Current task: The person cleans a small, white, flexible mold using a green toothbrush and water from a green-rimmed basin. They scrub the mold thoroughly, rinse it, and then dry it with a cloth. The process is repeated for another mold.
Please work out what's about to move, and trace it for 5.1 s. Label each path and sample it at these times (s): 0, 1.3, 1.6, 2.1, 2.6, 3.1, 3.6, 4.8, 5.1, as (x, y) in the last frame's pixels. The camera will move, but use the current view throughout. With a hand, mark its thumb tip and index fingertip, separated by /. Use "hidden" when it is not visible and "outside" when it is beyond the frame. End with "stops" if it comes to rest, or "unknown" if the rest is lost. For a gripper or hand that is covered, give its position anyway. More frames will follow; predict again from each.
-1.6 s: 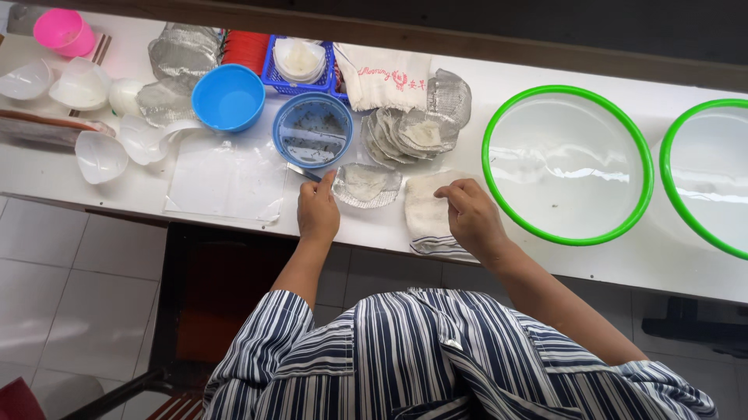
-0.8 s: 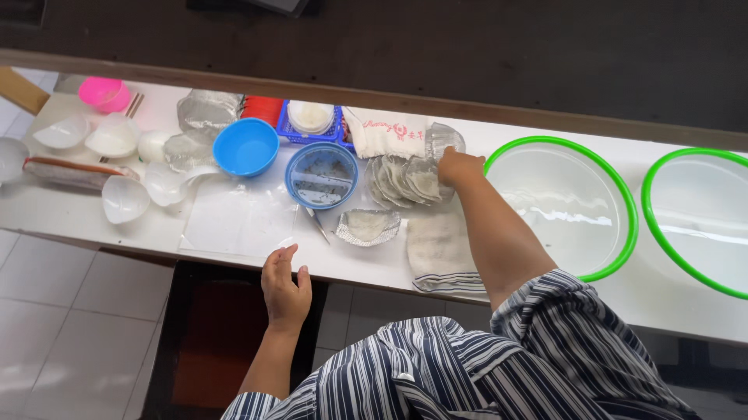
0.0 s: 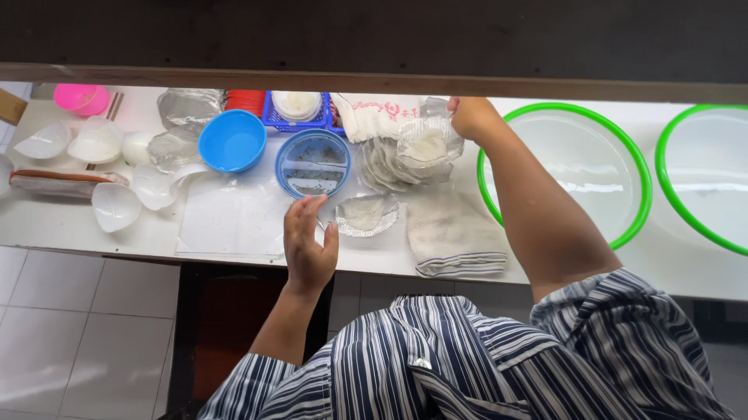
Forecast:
green toothbrush: hidden outside (659, 200) (582, 182) (578, 178) (573, 174) (565, 184) (572, 179) (570, 177)
wire mesh strainer: (429, 140) (536, 179) (546, 179) (542, 180) (539, 180) (540, 181) (536, 179) (535, 175) (528, 176)
small white flexible mold: (425, 146) (537, 186) (546, 187) (543, 188) (540, 188) (539, 188) (536, 187) (537, 183) (531, 185)
left hand: (329, 223)/(324, 197) (530, 193)/(521, 172) (537, 190)/(529, 174) (537, 190)/(519, 177) (535, 188)/(509, 180) (533, 191)/(515, 178) (527, 190)/(514, 176) (534, 192)/(510, 168) (529, 193)/(505, 168)
right hand: (460, 118)/(454, 116) outside (715, 220)/(689, 203) (625, 196)/(595, 185) (619, 192)/(593, 181) (613, 189)/(587, 179) (605, 195)/(578, 185) (610, 189)/(585, 182) (607, 193)/(581, 179)

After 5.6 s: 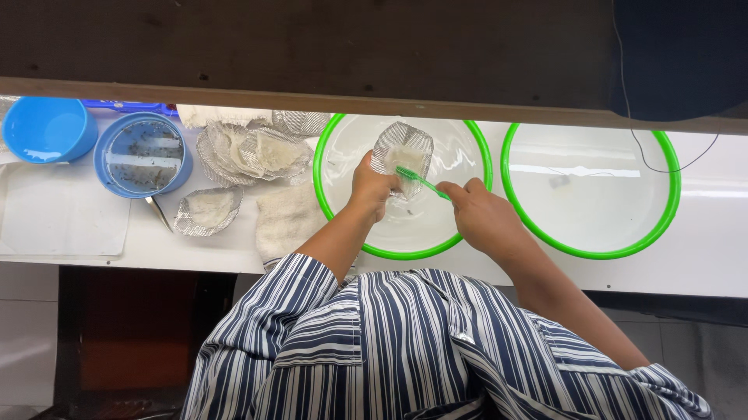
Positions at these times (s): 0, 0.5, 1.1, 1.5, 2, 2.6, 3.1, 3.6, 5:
green toothbrush: (428, 186) (430, 187) (422, 174) (421, 170) (418, 168) (419, 181) (417, 174) (428, 172) (448, 149)
small white flexible mold: (407, 161) (397, 158) (401, 163) (400, 165) (400, 167) (398, 163) (402, 170) (402, 177) (397, 167)
left hand: (401, 189)/(389, 153) (396, 187)/(373, 152) (395, 185)/(378, 151) (395, 182)/(377, 152) (395, 182)/(378, 154) (388, 182)/(371, 154) (392, 183)/(381, 156) (391, 184)/(382, 159) (394, 175)/(379, 153)
right hand: (460, 201)/(444, 187) (461, 206)/(446, 189) (454, 192)/(435, 175) (455, 189)/(436, 172) (450, 188)/(432, 171) (453, 202)/(435, 186) (450, 197)/(434, 180) (463, 197)/(448, 179) (451, 175)/(455, 150)

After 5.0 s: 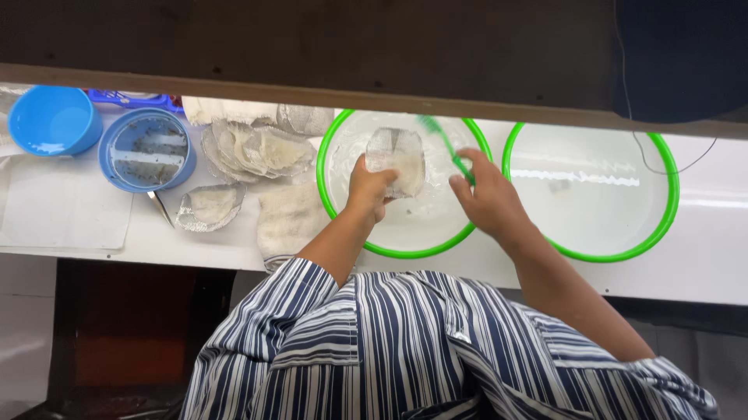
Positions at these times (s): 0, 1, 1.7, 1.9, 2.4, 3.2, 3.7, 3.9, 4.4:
green toothbrush: (451, 152) (438, 157) (431, 167) (426, 164) (428, 165) (429, 170) (430, 166) stops
left hand: (397, 176)/(382, 155) (402, 168)/(383, 160) (404, 175)/(387, 164) (402, 173)/(385, 167) (398, 171)/(385, 167) (398, 176)/(385, 170) (403, 172)/(389, 172) (402, 170)/(388, 170) (397, 169)/(382, 170)
right hand: (453, 177)/(458, 153) (471, 185)/(457, 170) (463, 187)/(451, 174) (460, 187)/(448, 175) (463, 191)/(451, 177) (466, 194)/(452, 179) (467, 195)/(451, 175) (464, 193)/(447, 176) (467, 189)/(451, 172)

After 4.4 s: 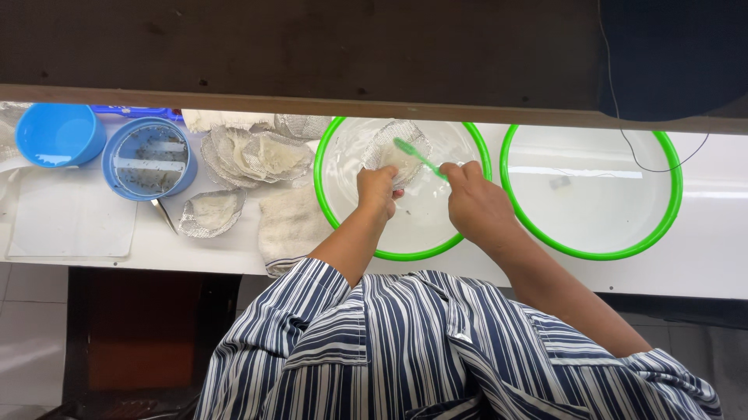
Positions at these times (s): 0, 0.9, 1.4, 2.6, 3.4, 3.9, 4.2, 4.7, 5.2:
green toothbrush: (425, 161) (429, 149) (426, 158) (417, 166) (429, 170) (427, 164) (456, 145) (413, 207) (413, 207)
wire mesh strainer: (396, 153) (396, 153) (399, 155) (400, 152) (399, 149) (397, 150) (387, 150) (400, 171) (410, 165)
small white flexible mold: (397, 160) (399, 158) (402, 161) (401, 159) (401, 156) (398, 156) (389, 157) (395, 183) (406, 170)
left hand: (396, 170)/(382, 171) (396, 170)/(384, 169) (399, 169)/(387, 169) (394, 164)/(387, 167) (400, 174)/(386, 155) (397, 174)/(386, 161) (387, 177)/(371, 161) (369, 155)/(383, 160) (423, 189)/(395, 148)
right hand: (465, 188)/(448, 171) (464, 177)/(452, 160) (461, 180)/(447, 166) (452, 183)/(435, 170) (465, 188)/(449, 175) (460, 187)/(446, 170) (492, 174)/(481, 156) (402, 211)/(375, 165) (436, 139)/(397, 145)

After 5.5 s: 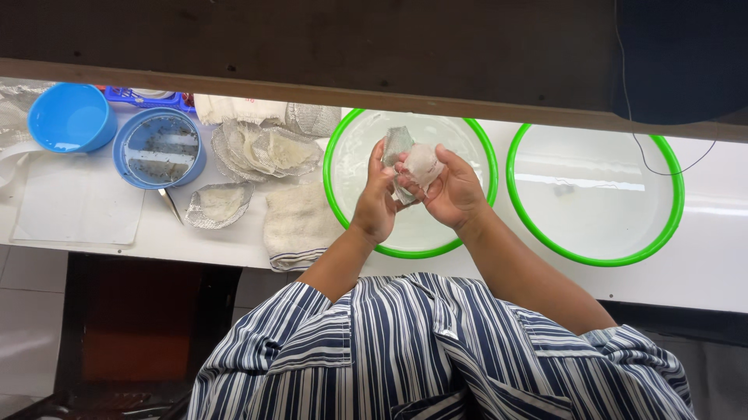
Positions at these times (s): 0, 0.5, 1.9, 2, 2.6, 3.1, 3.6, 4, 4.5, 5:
green toothbrush: (427, 203) (427, 203) (427, 203) (427, 203) (427, 203) (419, 162) (404, 154) (405, 162) (406, 155) (418, 146)
small white flexible mold: (422, 165) (394, 167) (400, 173) (399, 174) (382, 156) (384, 157) stops
left hand: (392, 168)/(381, 140) (366, 160)/(393, 144) (404, 187)/(394, 149) (403, 185)/(392, 150) (388, 170)/(363, 150) stops
right hand: (439, 145)/(413, 150) (396, 185)/(388, 155) (417, 155)/(437, 126) (404, 164)/(430, 126) (426, 162)/(421, 158) (432, 185)/(428, 177) (453, 186)/(440, 167) (459, 186)/(444, 172) (457, 180)/(440, 166) (466, 173)/(449, 157)

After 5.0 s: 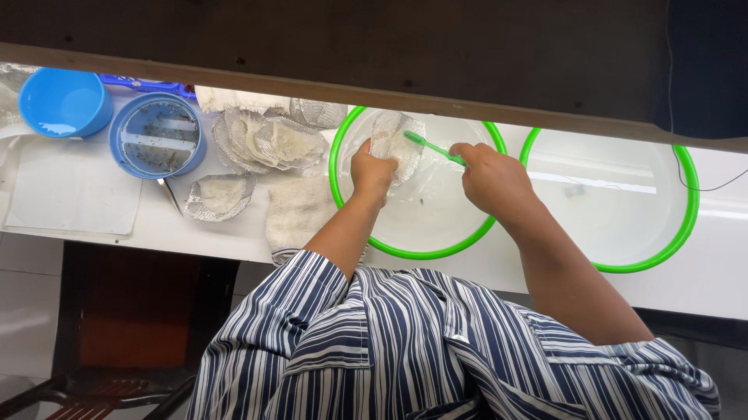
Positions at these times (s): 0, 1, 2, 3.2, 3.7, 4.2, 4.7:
green toothbrush: (437, 149) (475, 127) (445, 149) (446, 155) (483, 133) (475, 140) (454, 158)
wire mesh strainer: (396, 147) (420, 149) (400, 148) (400, 144) (415, 156) (408, 150) (409, 147)
small white flexible mold: (395, 150) (423, 151) (398, 148) (398, 143) (416, 158) (404, 147) (405, 145)
left hand: (396, 166)/(372, 143) (411, 169)/(403, 143) (407, 159)/(382, 141) (399, 154)/(378, 135) (402, 165)/(395, 139) (415, 158)/(394, 138) (407, 167)/(382, 143)
right hand: (474, 168)/(457, 151) (452, 150)/(458, 142) (458, 178)/(445, 163) (458, 184)/(447, 168) (447, 152)/(454, 139) (450, 160)/(460, 141) (472, 186)/(456, 174)

